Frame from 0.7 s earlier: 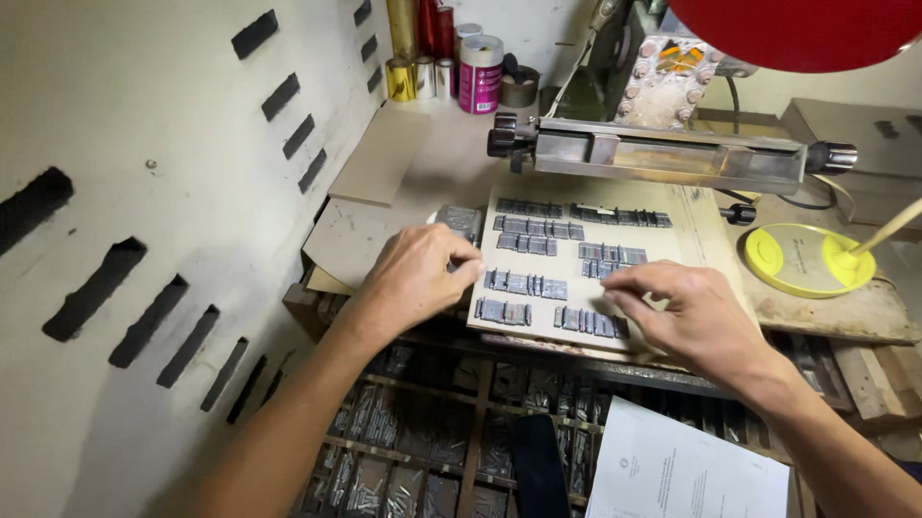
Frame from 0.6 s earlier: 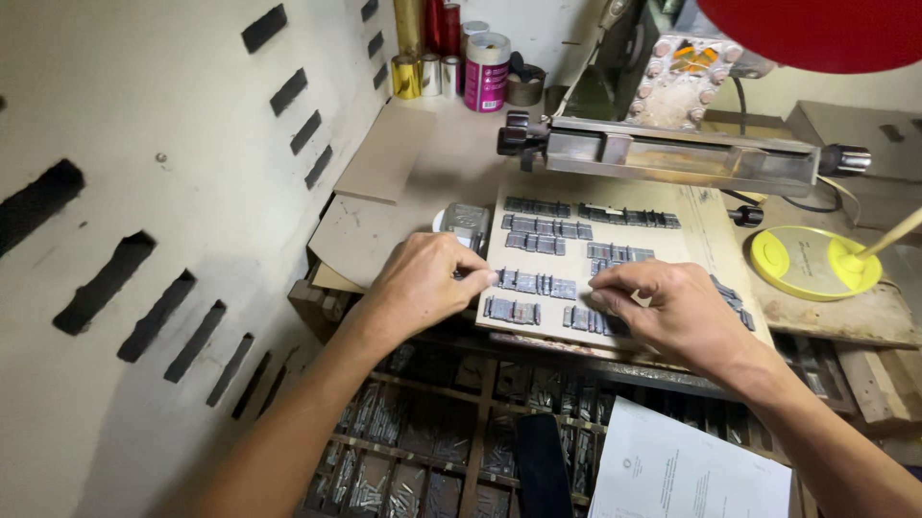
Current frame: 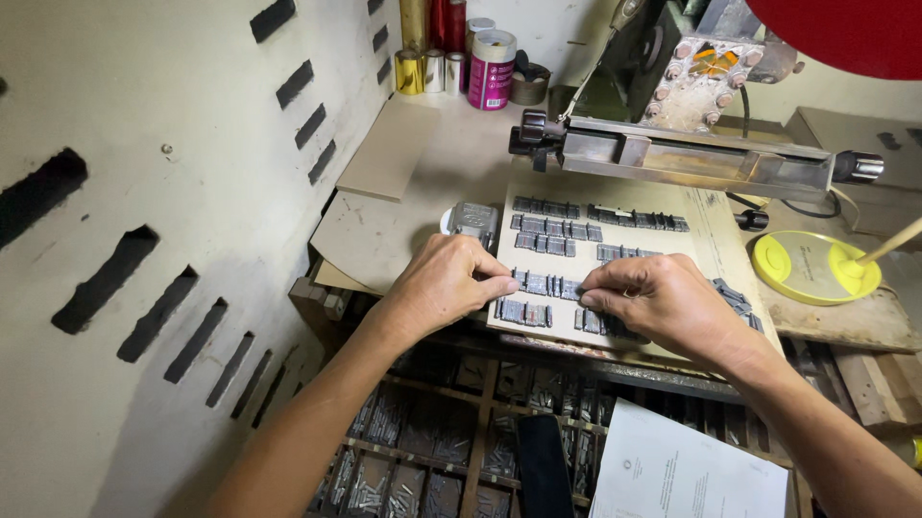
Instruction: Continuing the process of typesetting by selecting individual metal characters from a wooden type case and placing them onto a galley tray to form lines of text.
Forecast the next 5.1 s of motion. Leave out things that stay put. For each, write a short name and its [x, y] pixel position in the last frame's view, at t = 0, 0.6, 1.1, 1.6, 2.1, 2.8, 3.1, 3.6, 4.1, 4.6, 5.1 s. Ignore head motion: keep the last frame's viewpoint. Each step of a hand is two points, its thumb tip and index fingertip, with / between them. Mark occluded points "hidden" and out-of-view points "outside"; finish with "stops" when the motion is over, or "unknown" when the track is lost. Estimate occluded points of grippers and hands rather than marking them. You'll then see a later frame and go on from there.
line of metal type: [547, 286] [546, 263] stops
short line of metal type: [523, 312] [523, 312] [523, 312] [524, 301] [527, 281] stops
line of metal type: [602, 324] [602, 324] hidden hidden hidden [609, 324] [599, 298] [590, 288] stops
small block of metal type: hidden hidden hidden [693, 335] [693, 335] [693, 335] [693, 335] [693, 335] [693, 334] [689, 322] [681, 303]
left hand: [512, 287]/[522, 283] [517, 267]/[526, 263] [495, 314]/[491, 297] [497, 311]/[499, 302] [502, 290]/[503, 278] [592, 335]/[571, 325] [578, 301]/[562, 307] [584, 311]/[572, 294] [677, 347]/[650, 346] [681, 326]/[663, 342] [668, 340]/[661, 340]
right hand: [590, 305]/[578, 299] [592, 277]/[581, 272] [569, 329]/[557, 319] [553, 321]/[551, 315] [568, 287]/[558, 281] [641, 350]/[639, 332] [636, 309]/[625, 302] [733, 316]/[726, 293] [721, 360]/[717, 337] [712, 331]/[702, 317] [748, 344]/[743, 324]

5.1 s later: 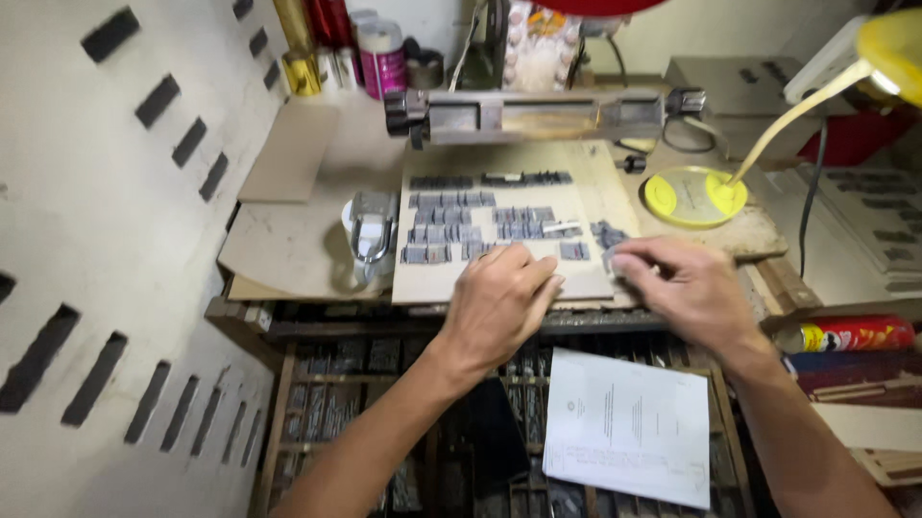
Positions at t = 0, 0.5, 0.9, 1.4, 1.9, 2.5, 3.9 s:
left hand: [550, 281]/[544, 283] outside/[392, 517] [289, 482]/[284, 464] [270, 470]/[272, 453] [288, 449]/[285, 434] [271, 464]/[269, 454] [327, 504]/[328, 490]
right hand: [619, 272]/[615, 254] [606, 449]/[604, 447] [609, 477]/[611, 479] [642, 477]/[638, 487] [673, 480]/[668, 479] [638, 465]/[637, 464] [407, 414]/[405, 402]

